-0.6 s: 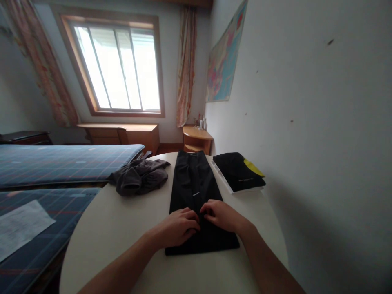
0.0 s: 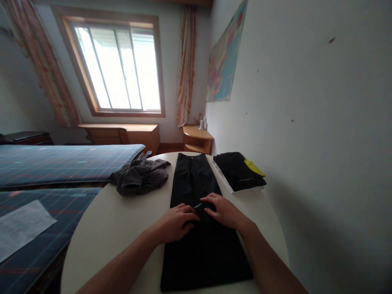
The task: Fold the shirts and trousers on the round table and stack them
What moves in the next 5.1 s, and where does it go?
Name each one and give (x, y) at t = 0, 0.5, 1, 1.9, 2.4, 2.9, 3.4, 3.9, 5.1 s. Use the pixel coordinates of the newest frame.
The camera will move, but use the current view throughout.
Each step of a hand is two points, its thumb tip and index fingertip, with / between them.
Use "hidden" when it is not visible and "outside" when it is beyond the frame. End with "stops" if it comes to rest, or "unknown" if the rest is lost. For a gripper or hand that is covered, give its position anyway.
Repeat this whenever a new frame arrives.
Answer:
black trousers: (198, 207) (199, 223) (199, 223) (198, 224) (198, 218) (193, 197) (191, 190) (192, 190) (191, 185)
left hand: (191, 226)/(201, 222) (188, 214)/(196, 210) (190, 210)/(193, 209) (194, 212)/(197, 212) (194, 220)/(197, 204) (189, 213)/(189, 199) (184, 205)/(185, 197) (187, 215)/(188, 199) (186, 224)/(190, 224)
right hand: (206, 210)/(200, 202) (202, 206)/(202, 204) (200, 201)/(197, 198) (200, 200)/(196, 201) (204, 212)/(202, 201) (198, 204)/(199, 192) (195, 241)/(193, 228) (199, 238)/(197, 235) (201, 224)/(198, 221)

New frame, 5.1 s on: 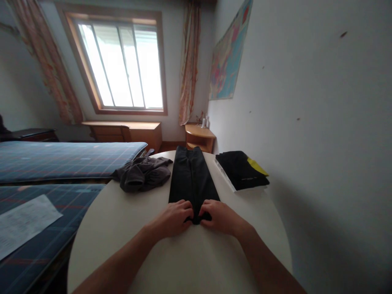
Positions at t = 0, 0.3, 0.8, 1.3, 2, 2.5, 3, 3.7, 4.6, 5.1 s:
black trousers: (193, 183) (193, 182) (192, 180) (193, 180) (193, 181) (194, 187) (193, 189) (194, 201) (194, 207) (193, 207)
left hand: (189, 222)/(192, 222) (191, 214)/(191, 214) (184, 210)/(195, 204) (183, 211)/(196, 208) (174, 206)/(178, 203) (176, 187)/(179, 184) (176, 192)/(174, 179) (177, 206)/(182, 194) (185, 221)/(188, 212) (183, 218)/(190, 210)
right hand: (203, 222)/(200, 219) (200, 221)/(198, 214) (199, 208)/(196, 206) (206, 214)/(198, 207) (219, 209)/(209, 207) (216, 187)/(214, 181) (210, 194)/(208, 186) (196, 241)/(196, 233) (198, 218)/(194, 215) (193, 219)/(189, 209)

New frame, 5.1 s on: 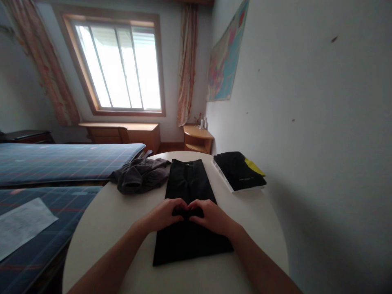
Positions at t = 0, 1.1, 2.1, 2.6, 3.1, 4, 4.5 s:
black trousers: (191, 208) (193, 217) (194, 221) (197, 225) (200, 220) (197, 211) (196, 230)
left hand: (181, 219)/(188, 211) (181, 207)/(181, 207) (191, 199)/(195, 195) (193, 222)/(199, 199) (170, 184)/(181, 182) (179, 194)/(178, 185) (176, 197)/(173, 188)
right hand: (191, 220)/(187, 210) (194, 229)/(193, 224) (200, 254)/(197, 245) (203, 271)/(199, 261) (202, 182)/(202, 181) (203, 178)/(202, 171) (209, 197)/(206, 189)

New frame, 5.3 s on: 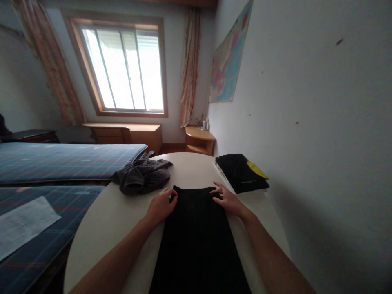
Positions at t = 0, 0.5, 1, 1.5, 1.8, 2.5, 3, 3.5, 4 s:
black trousers: (197, 238) (199, 241) (198, 239) (198, 239) (199, 235) (196, 219) (200, 200) (196, 190) (198, 185)
left hand: (176, 197)/(178, 196) (175, 201)/(178, 193) (170, 195)/(175, 189) (171, 193)/(170, 183) (172, 193)/(170, 183) (182, 199)/(182, 187) (185, 203)/(188, 196) (177, 191)/(176, 184) (180, 200)/(179, 192)
right hand: (214, 199)/(213, 182) (214, 201)/(215, 200) (211, 189)/(211, 189) (211, 189)/(211, 183) (212, 187)/(213, 185) (198, 211)/(197, 201) (206, 192)/(210, 196) (200, 204)/(203, 191) (213, 191)/(216, 186)

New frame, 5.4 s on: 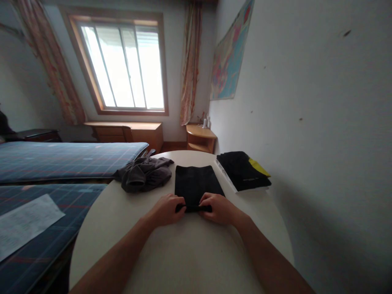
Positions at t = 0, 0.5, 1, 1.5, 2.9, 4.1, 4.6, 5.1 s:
black trousers: (197, 189) (199, 223) (201, 242) (201, 242) (196, 206) stops
left hand: (185, 208)/(184, 211) (190, 219)/(197, 202) (187, 210)/(190, 196) (174, 200)/(174, 188) (173, 186)/(170, 181) (165, 210)/(173, 213) (189, 215)/(192, 194) (186, 199)/(184, 209)
right hand: (202, 213)/(197, 210) (196, 216)/(191, 206) (194, 212)/(193, 194) (210, 198)/(211, 189) (222, 181)/(221, 178) (221, 209)/(225, 210) (194, 210)/(193, 191) (200, 203)/(201, 189)

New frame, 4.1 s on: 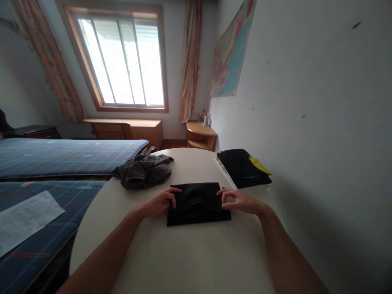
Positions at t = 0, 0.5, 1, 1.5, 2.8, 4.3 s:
black trousers: (197, 203) (195, 204) (195, 205) (195, 210) (205, 228) (246, 160)
left hand: (165, 207)/(173, 210) (189, 211)/(192, 191) (186, 196)/(184, 206) (178, 197)/(181, 187) (183, 191)/(182, 183) (182, 198)/(182, 188)
right hand: (222, 206)/(225, 208) (194, 207)/(193, 189) (200, 200)/(201, 186) (220, 197)/(216, 192) (200, 204)/(199, 201) (231, 159)/(236, 156)

